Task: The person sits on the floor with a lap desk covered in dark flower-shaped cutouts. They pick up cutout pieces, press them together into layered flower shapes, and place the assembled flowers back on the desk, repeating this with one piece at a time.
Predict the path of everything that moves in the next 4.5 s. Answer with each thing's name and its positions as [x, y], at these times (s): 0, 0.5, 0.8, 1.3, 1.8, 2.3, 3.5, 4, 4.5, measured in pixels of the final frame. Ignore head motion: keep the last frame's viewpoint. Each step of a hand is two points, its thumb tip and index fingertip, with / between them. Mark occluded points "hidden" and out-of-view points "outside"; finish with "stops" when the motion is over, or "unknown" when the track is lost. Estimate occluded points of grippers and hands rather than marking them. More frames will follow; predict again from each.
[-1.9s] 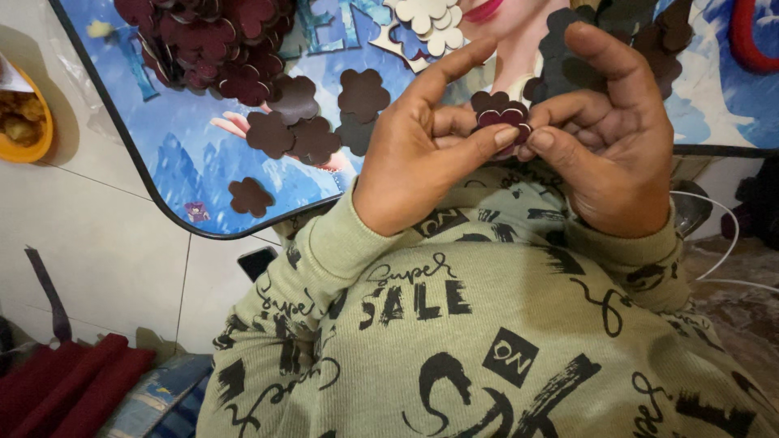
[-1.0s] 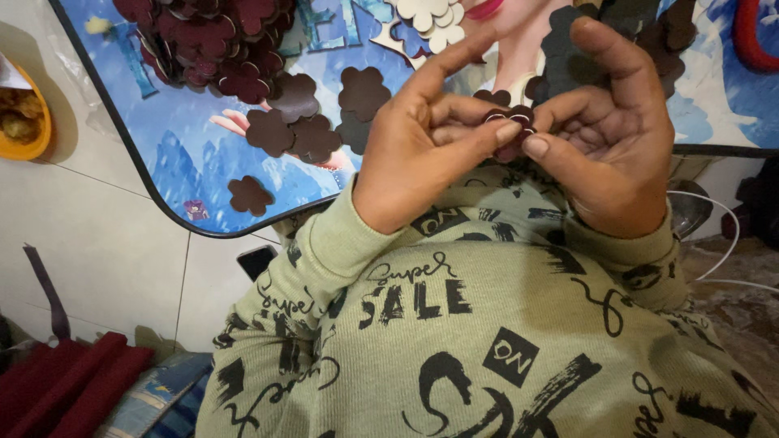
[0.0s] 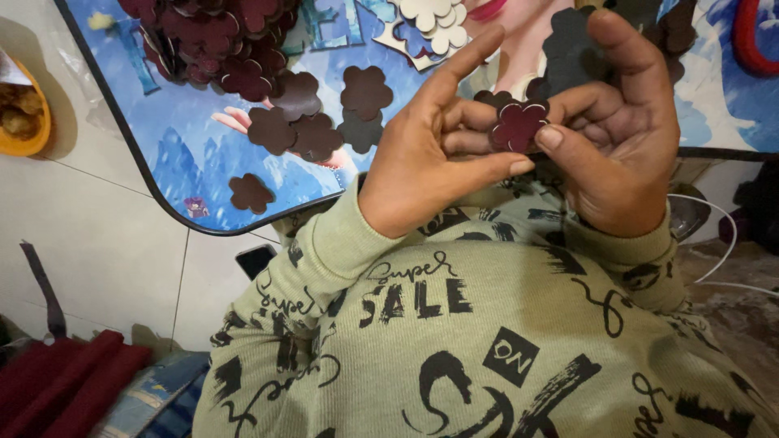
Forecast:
maroon layered flower: [519, 127] [519, 131] [527, 166] [516, 181] hidden hidden hidden hidden hidden
maroon flower cutout with white back: [427, 8] [427, 8] [427, 8] [427, 8] [427, 8] [427, 8] outside [498, 76] [517, 104]
left hand: [518, 167]/[485, 39] [508, 144]/[489, 36] [521, 192]/[533, 97] [495, 216]/[512, 128] outside outside [446, 10]/outside [480, 76]/outside [497, 101]/outside
right hand: [547, 126]/[604, 20] [541, 145]/[600, 32] [554, 155]/[595, 66] [542, 168]/[614, 57] [570, 139]/[642, 21] [670, 59]/[711, 8] [605, 28]/outside [569, 104]/[616, 56] [552, 131]/[533, 109]

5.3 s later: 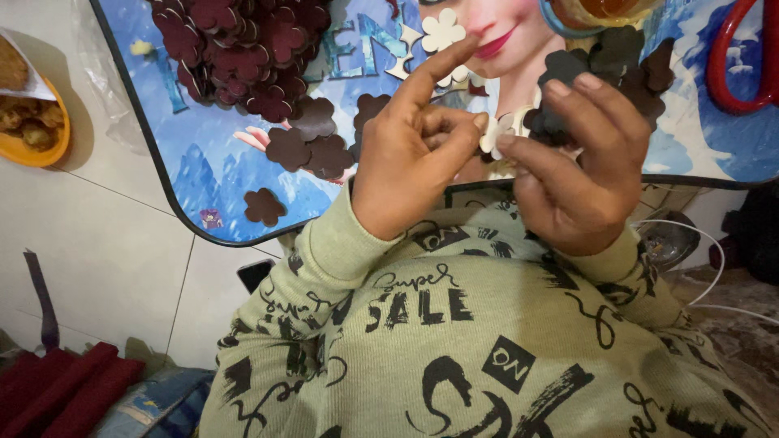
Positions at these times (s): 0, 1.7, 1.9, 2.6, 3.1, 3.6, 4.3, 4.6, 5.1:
maroon flower cutout with white back: [499, 136] hidden hidden [406, 183] [481, 167] [500, 142] [479, 139] stops
dark brown flower cutout: [371, 112] [371, 112] [387, 118] [340, 73] [447, 156] [464, 139] [466, 133] [466, 133] [473, 132]
left hand: [480, 124]/[467, 39] [363, 118]/[342, 83] [367, 116]/[354, 105] [304, 88]/[297, 80] [426, 145]/[445, 118] [433, 134]/[448, 91] [434, 134]/[450, 94] [429, 134]/[447, 92] [450, 141]/[438, 80]
right hand: [532, 155]/[512, 136] [712, 148]/outside [556, 171]/[586, 143] [419, 180]/[426, 84] [498, 157]/[536, 46] [521, 138]/[567, 46] [502, 136]/[555, 46] [498, 134]/[553, 43] [495, 130]/[554, 37]

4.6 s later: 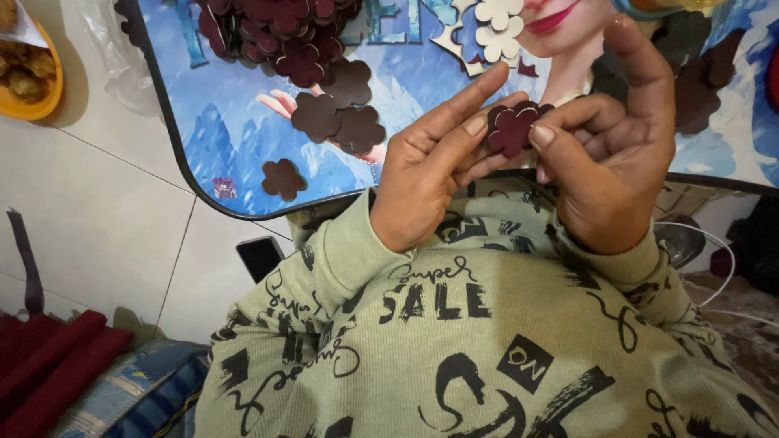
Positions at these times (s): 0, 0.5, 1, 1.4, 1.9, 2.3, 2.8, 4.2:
left hand: [472, 122]/[496, 76] [494, 132]/[486, 62] [495, 131]/[480, 54] [498, 133]/[483, 59] [500, 137]/[483, 60] [500, 136]/[483, 62] [504, 134]/[483, 59] [511, 149]/[489, 61]
right hand: [545, 128]/[621, 31] [544, 123]/[624, 25] [554, 122]/[626, 26] [539, 137]/[610, 35] [540, 139]/[610, 41] [540, 136]/[612, 38] [550, 133]/[616, 39] [533, 155]/[618, 39]

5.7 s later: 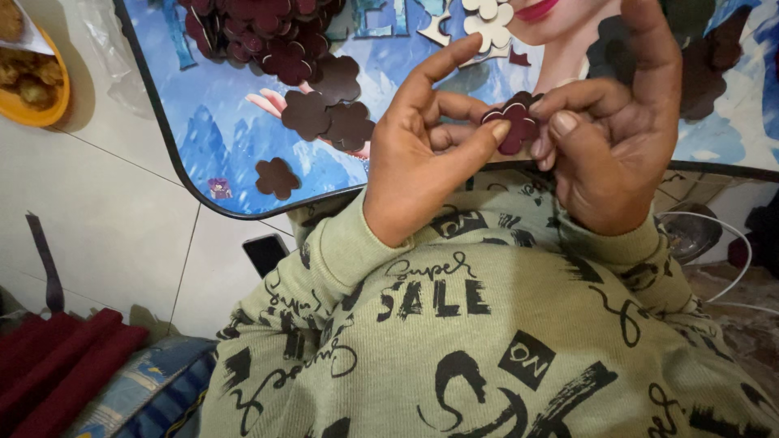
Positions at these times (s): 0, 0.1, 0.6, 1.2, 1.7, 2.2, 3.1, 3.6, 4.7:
maroon flower cutout with white back: [480, 2] [480, 2] [480, 2] [480, 2] [480, 2] [480, 2] [480, 2] [480, 2] [493, 21]
left hand: [496, 131]/[471, 43] [496, 130]/[469, 41] [505, 132]/[481, 48] [502, 131]/[479, 49] [498, 129]/[470, 39] [492, 124]/[471, 43] [483, 102]/[446, 21] unknown
right hand: [566, 115]/[641, 13] [568, 112]/[644, 10] [548, 117]/[633, 13] [546, 115]/[624, 13] [541, 120]/[627, 15] [539, 123]/[621, 19] [555, 112]/[638, 6] [556, 113]/[622, 25] outside

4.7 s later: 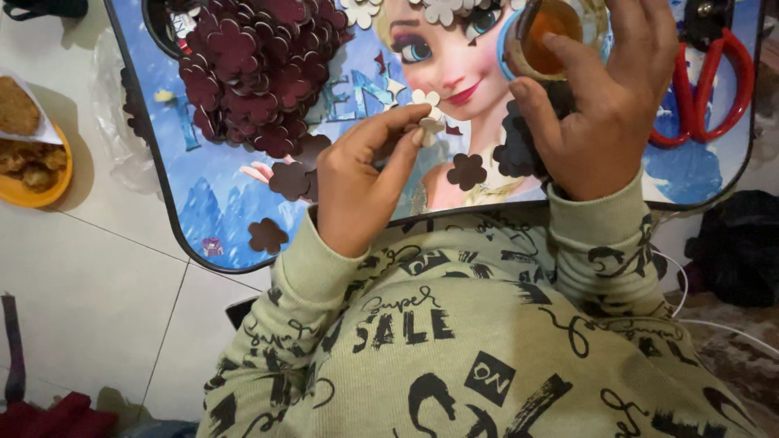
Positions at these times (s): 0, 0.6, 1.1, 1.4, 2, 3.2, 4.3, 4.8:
maroon flower cutout with white back: [426, 107] [450, 148] [457, 163] [451, 164] [458, 203] [514, 182] [446, 186] [431, 179]
dark gray flower cutout: [368, 178] [368, 178] [368, 178] [368, 178] [368, 178] [368, 178] [409, 179] [409, 182]
left hand: [416, 134]/[421, 107] [433, 153]/[427, 98] [443, 163]/[422, 102] [436, 164]/[416, 99] [440, 191]/[438, 151] [390, 223]/[376, 195] [399, 176]/[420, 162] [400, 178]/[422, 163]
right hand: [512, 86]/[552, 49] [518, 125]/[556, 94] [483, 177]/[463, 162] [480, 174]/[461, 161] [484, 198]/[506, 159] [536, 189]/[575, 146] [468, 177]/[482, 122] [454, 171]/[471, 117]

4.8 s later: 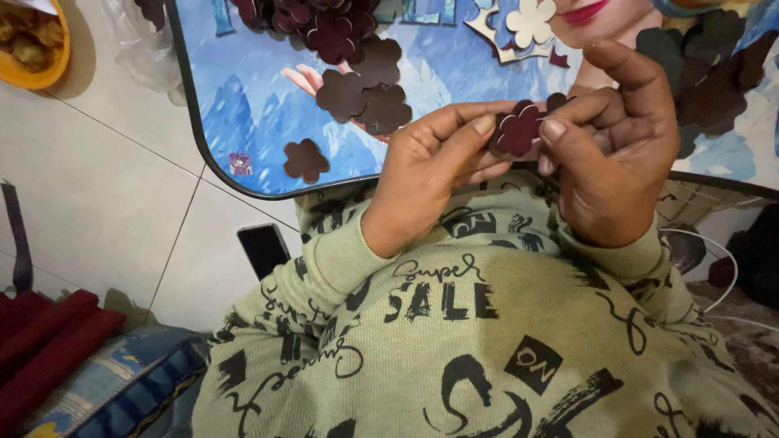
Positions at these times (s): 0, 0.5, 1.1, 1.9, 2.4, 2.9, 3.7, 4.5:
maroon flower cutout with white back: [520, 129] [517, 134] [513, 135] [516, 140] [519, 141] [521, 140] [526, 138] [518, 145]
left hand: [481, 121]/[512, 105] [480, 121]/[511, 98] [503, 149]/[500, 83] [505, 148]/[498, 85] [506, 150]/[500, 85] [499, 143]/[497, 87] [519, 180]/[500, 80] [510, 157]/[498, 90]
right hand: [553, 123]/[596, 50] [548, 124]/[598, 45] [546, 128]/[597, 50] [548, 142]/[600, 54] [545, 138]/[600, 48] [550, 136]/[606, 49] [556, 131]/[613, 45] [543, 139]/[600, 54]

